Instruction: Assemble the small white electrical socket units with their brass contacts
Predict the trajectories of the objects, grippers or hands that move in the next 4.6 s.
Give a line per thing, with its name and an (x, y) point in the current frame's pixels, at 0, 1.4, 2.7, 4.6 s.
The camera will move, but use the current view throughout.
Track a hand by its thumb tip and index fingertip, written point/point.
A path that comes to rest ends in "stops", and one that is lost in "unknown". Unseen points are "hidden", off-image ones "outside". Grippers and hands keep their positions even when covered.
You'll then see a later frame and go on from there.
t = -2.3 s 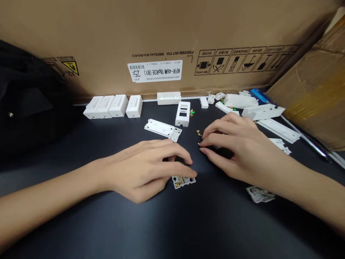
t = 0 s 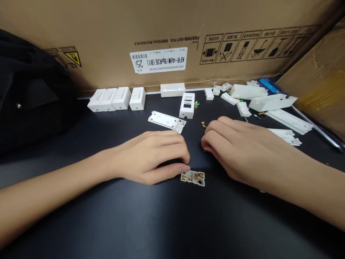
small brass contact: hidden (195, 153) (194, 173) (194, 173)
left hand: (189, 169)/(183, 169) (191, 158)/(192, 157) (190, 183)/(191, 180) (188, 181)/(187, 178)
right hand: (215, 142)/(209, 150) (192, 158)/(202, 152) (210, 167)/(208, 179) (214, 178)/(217, 189)

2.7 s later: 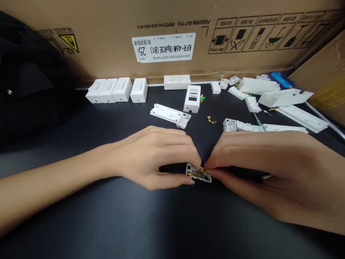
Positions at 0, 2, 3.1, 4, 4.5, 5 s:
right hand: (218, 164)/(215, 178) (223, 176)/(224, 188) (224, 180)/(215, 190) (227, 179)/(216, 189) (225, 180)/(210, 186) (225, 184)/(218, 188)

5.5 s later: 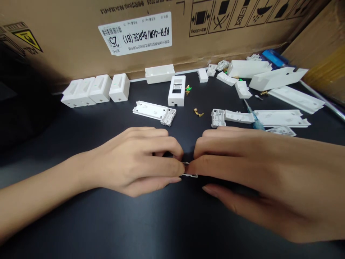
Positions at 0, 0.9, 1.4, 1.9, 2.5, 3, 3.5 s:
right hand: (211, 182)/(207, 189) (207, 177)/(203, 187) (207, 177)/(207, 188) (208, 176)/(204, 186) (209, 172)/(206, 184) (209, 175)/(203, 183) (213, 178)/(203, 190)

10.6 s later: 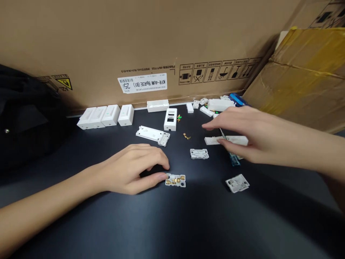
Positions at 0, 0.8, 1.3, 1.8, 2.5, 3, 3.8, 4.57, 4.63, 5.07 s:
white socket cover plate: (237, 183) (237, 183) (224, 177) (212, 171) (181, 156) (175, 156) (175, 156) (176, 155) (176, 154) (171, 159)
left hand: (165, 175)/(167, 173) (164, 173)/(167, 172) (164, 174)/(167, 172) (164, 173)/(167, 171) (168, 164)/(177, 157) (166, 163)/(172, 162) (165, 162)/(173, 163) (165, 163)/(171, 159) (166, 164)/(170, 155) (167, 167)/(168, 159)
right hand: (221, 137)/(205, 131) (241, 178)/(243, 184) unknown

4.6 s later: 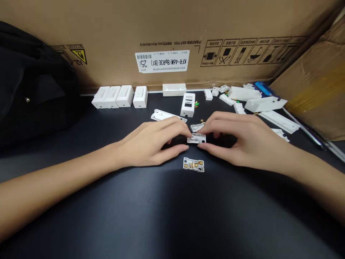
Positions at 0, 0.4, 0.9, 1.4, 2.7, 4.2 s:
white socket cover plate: (196, 139) (194, 143) (199, 145) (196, 152) (197, 152) (204, 153)
left hand: (186, 148)/(190, 140) (188, 151)/(190, 142) (189, 157)/(190, 139) (180, 173)/(182, 151) (182, 172)/(179, 156) (186, 171)/(190, 164)
right hand: (201, 144)/(199, 140) (197, 150)/(195, 144) (198, 143)/(203, 147) (196, 153)/(201, 155) (199, 151)/(200, 150) (255, 139)/(265, 144)

